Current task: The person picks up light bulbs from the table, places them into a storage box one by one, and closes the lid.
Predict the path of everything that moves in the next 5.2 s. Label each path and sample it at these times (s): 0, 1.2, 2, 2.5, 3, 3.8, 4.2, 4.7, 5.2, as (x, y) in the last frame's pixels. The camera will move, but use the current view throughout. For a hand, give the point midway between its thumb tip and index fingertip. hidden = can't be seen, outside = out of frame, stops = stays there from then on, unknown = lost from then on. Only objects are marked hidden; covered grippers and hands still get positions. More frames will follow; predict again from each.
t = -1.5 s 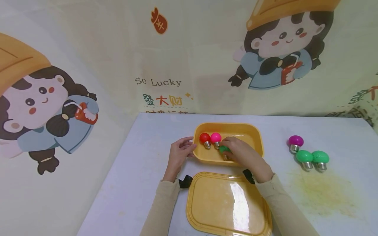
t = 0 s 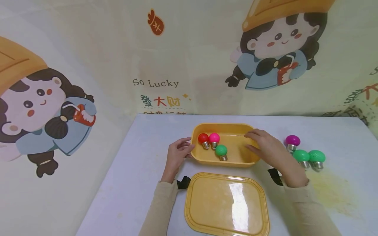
purple light bulb: (292, 142) (292, 142) (292, 142) (291, 142) (291, 142) (285, 138) (278, 138) (268, 139) (261, 139)
right hand: (247, 143) (273, 142) (284, 140) (288, 143) (290, 143) (283, 139) (276, 140) (266, 141) (259, 142)

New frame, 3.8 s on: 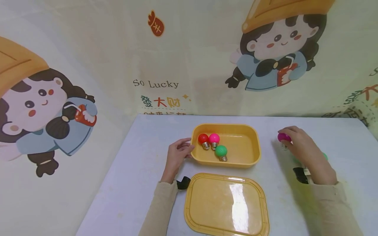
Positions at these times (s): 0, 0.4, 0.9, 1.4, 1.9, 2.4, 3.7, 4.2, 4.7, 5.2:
purple light bulb: (285, 139) (277, 139) (267, 140) (260, 140) (252, 142) (245, 145) (235, 152) (237, 153) (248, 155) (248, 155)
right hand: (282, 140) (275, 141) (266, 142) (259, 143) (251, 145) (243, 148) (232, 154) (234, 152) (244, 150) (254, 149)

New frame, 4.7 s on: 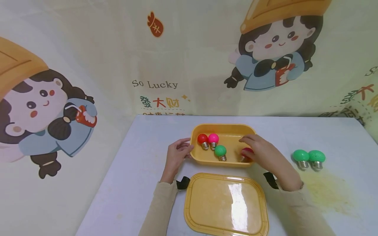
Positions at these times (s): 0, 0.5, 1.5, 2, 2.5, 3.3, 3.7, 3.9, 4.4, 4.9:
green light bulb: (301, 158) (301, 158) (301, 158) (301, 158) (301, 158) (301, 158) (298, 155) (293, 153) (282, 148) (272, 146)
right hand: (243, 149) (253, 148) (275, 150) (286, 151) (292, 153) (297, 158) (292, 155) (288, 153) (276, 149) (267, 147)

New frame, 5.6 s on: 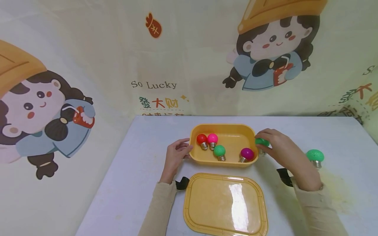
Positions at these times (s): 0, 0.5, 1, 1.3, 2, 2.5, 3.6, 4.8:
green light bulb: (262, 144) (256, 143) (246, 144) (241, 145) (234, 149) (233, 150) stops
right hand: (259, 146) (251, 145) (242, 145) (237, 146) (230, 150) (229, 151) (246, 147) (281, 146)

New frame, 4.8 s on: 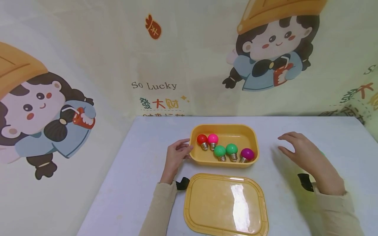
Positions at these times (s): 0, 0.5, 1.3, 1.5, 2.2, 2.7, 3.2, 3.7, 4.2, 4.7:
green light bulb: (314, 157) (314, 157) (314, 157) (314, 157) (314, 153) (300, 148) (287, 145) (274, 142) (264, 138) (258, 135)
right hand: (281, 146) (295, 148) (307, 151) (310, 153) (312, 153) (297, 148) (283, 144) (270, 142) (260, 139) (254, 136)

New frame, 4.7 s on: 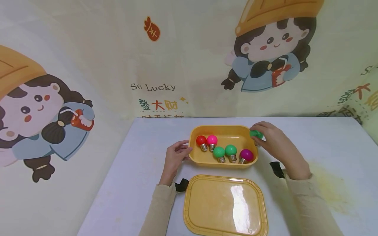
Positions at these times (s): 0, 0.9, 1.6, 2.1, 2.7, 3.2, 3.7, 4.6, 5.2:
green light bulb: (256, 136) (245, 138) (240, 139) (237, 140) (240, 139) stops
left hand: (191, 145) (191, 145) (191, 145) (191, 145) (191, 145) (189, 145) (185, 150) (188, 167) (190, 174)
right hand: (253, 137) (242, 139) (237, 142) (235, 143) (237, 141) (240, 142) (246, 149) (256, 165) (255, 178)

